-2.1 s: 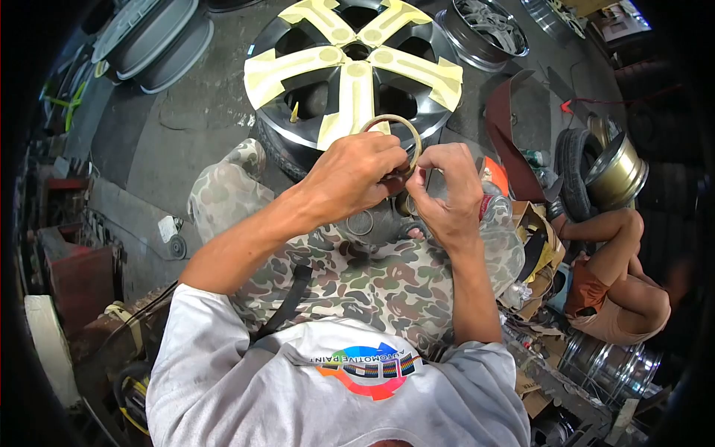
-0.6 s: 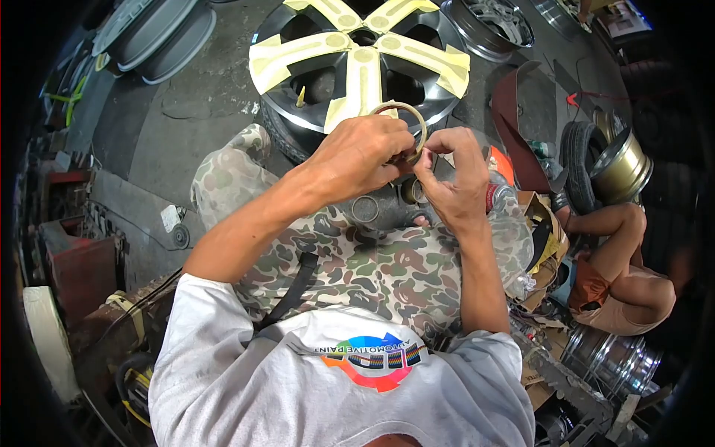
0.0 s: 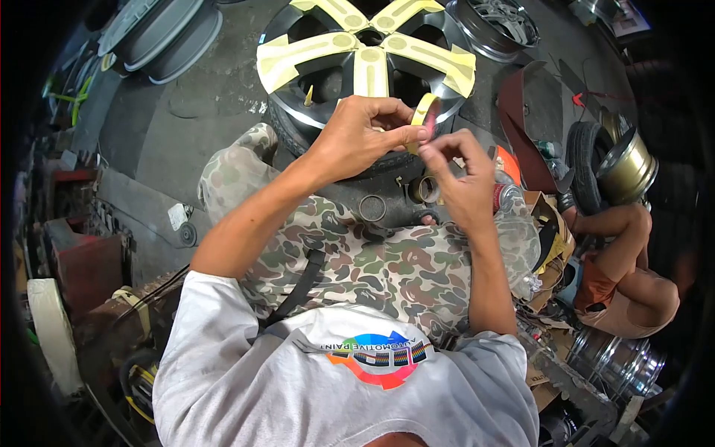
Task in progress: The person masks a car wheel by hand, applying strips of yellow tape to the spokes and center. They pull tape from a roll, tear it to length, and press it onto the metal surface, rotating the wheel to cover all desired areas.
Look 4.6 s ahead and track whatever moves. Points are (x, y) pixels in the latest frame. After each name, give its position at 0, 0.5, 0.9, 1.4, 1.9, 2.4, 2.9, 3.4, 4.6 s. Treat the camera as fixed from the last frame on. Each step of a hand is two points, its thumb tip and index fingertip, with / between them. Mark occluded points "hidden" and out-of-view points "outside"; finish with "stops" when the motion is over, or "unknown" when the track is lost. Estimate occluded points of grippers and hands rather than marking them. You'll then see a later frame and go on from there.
yellow masking tape roll: (423, 123) (445, 143) (443, 150) (429, 144) (372, 169) (340, 183) (345, 188) (345, 198) (344, 184)
left hand: (420, 135)/(413, 129) (414, 116)/(399, 129) (421, 119)/(423, 113) (411, 118)/(404, 118) (241, 39)/(247, 45) (260, 88)/(261, 90) (265, 89)/(264, 92) (265, 91)/(261, 89) (260, 87)/(261, 91)
right hand: (427, 154)/(441, 144) (428, 153)/(439, 158) (422, 155)/(439, 168) (408, 156)/(427, 159) (379, 190)/(399, 191) (337, 195)/(357, 189) (336, 203)/(364, 197) (335, 199)/(356, 198) (337, 193)/(359, 197)

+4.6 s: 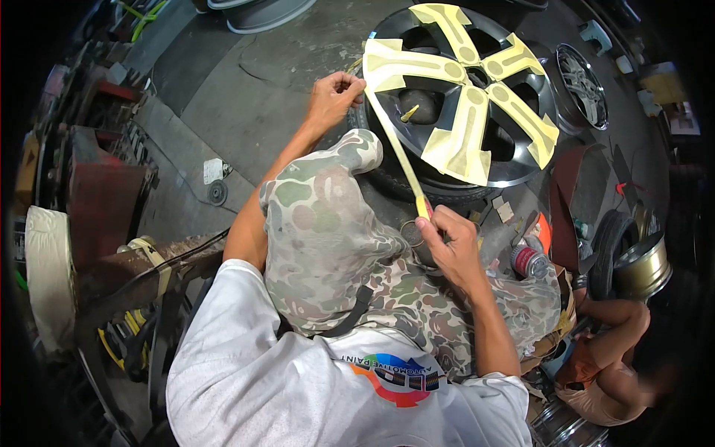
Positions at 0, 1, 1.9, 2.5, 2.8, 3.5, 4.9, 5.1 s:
yellow masking tape roll: (427, 217) (438, 213) (439, 256) (483, 335) (492, 335) (499, 308) (409, 227) (410, 228)
left hand: (365, 83)/(362, 86) (367, 83)/(365, 86) (365, 76)/(362, 76) (409, 60)/(395, 63) (430, 164)/(423, 163) (464, 191)/(453, 189) (370, 86)/(366, 89) (371, 87)/(367, 89)
right hand: (418, 223)/(436, 234) (431, 214)/(447, 228) (426, 263)/(439, 266) (467, 353)/(473, 346) (479, 359)/(482, 349) (494, 322)/(494, 322) (400, 236)/(415, 248) (402, 236)/(416, 248)

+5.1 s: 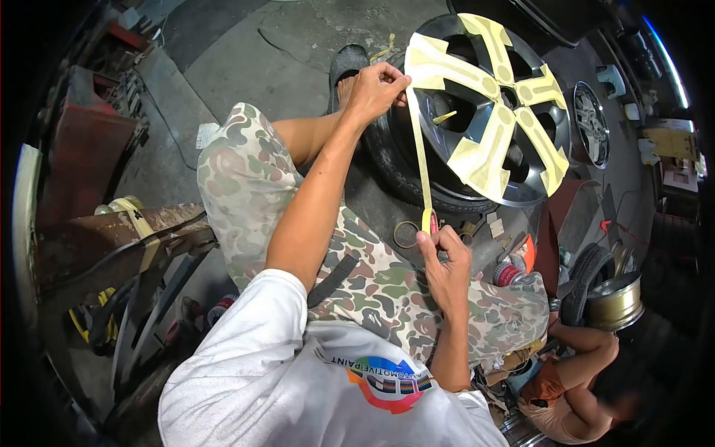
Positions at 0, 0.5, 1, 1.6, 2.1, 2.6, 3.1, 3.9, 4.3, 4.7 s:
yellow masking tape roll: (430, 228) (442, 233) (433, 234) (433, 234) (437, 241) (457, 237) (460, 230) (463, 233) (468, 234) (472, 235)
left hand: (411, 79)/(405, 80) (413, 79)/(404, 79) (413, 82)/(407, 88) (406, 76)/(406, 92) (415, 85)/(409, 99) (415, 90)/(410, 100) (404, 72)/(407, 99) (415, 96)/(415, 115) (420, 111)/(421, 129) (424, 114)/(422, 130)
right hand: (422, 235)/(432, 249) (441, 231)/(444, 249) (429, 232)/(435, 249) (426, 237)/(431, 250) (432, 244)/(434, 258) (452, 236)/(458, 244) (450, 238)/(459, 242) (460, 237)/(465, 247) (465, 236)/(468, 248) (470, 232)/(472, 247)

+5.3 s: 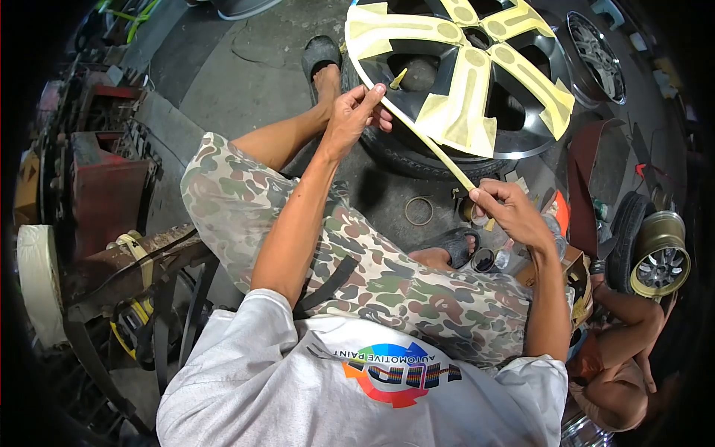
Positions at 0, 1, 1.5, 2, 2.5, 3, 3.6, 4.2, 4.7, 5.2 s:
yellow masking tape roll: (480, 201) (474, 201) (457, 208) (454, 209) (442, 209) (442, 212) (402, 216) (458, 211) (454, 214) (446, 218)
left hand: (380, 88)/(386, 102) (360, 74)/(376, 94) (341, 60)/(352, 62) (346, 56)/(348, 57) (336, 50)/(341, 56) (347, 56)/(351, 60) (345, 50)/(354, 57) (351, 51)/(349, 56) (352, 50)/(350, 56) (354, 51)/(355, 63)
right hand: (472, 194)/(481, 213) (469, 201)/(488, 215) (444, 220)/(463, 227) (440, 221)/(458, 226) (431, 224)/(448, 233) (429, 229)/(450, 236) (388, 248)/(421, 254) (434, 223)/(454, 228) (432, 225)/(451, 231) (426, 232)/(446, 235)

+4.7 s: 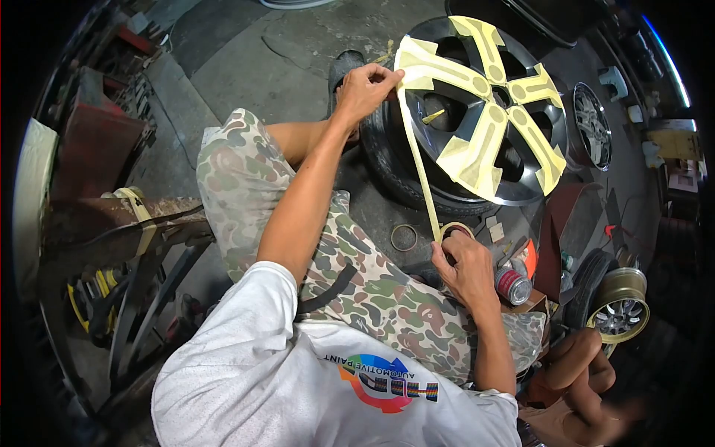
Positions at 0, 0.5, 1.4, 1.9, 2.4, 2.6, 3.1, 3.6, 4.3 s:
left hand: (398, 77)/(392, 81) (400, 78)/(394, 89) (403, 74)/(397, 75) (399, 76)/(393, 77) (397, 77)/(393, 78) (398, 77)/(389, 69) (402, 81)/(398, 92) stops

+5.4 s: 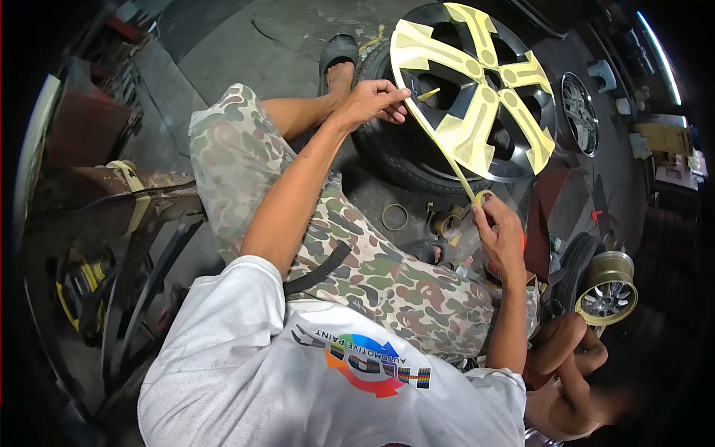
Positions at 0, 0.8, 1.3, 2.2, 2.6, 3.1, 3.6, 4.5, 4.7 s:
yellow masking tape roll: (485, 207) (484, 202) (491, 196) (477, 132) (475, 135) (475, 135) (475, 135) (430, 133) (422, 161)
left hand: (408, 91)/(403, 100) (420, 114)/(416, 121) (430, 128)/(425, 131) (402, 72)/(394, 74) (395, 63)/(391, 64) (400, 78)/(403, 81) (406, 27)/(408, 35) (402, 64)/(395, 76) (398, 63)/(397, 80)
right hand: (475, 207)/(486, 218) (482, 202)/(492, 209) (490, 196)/(498, 203) (473, 147)/(484, 134) (539, 116)/(545, 115) (525, 98)/(527, 119) (509, 119)/(512, 144) (417, 143)/(427, 136) (411, 160)/(423, 175)

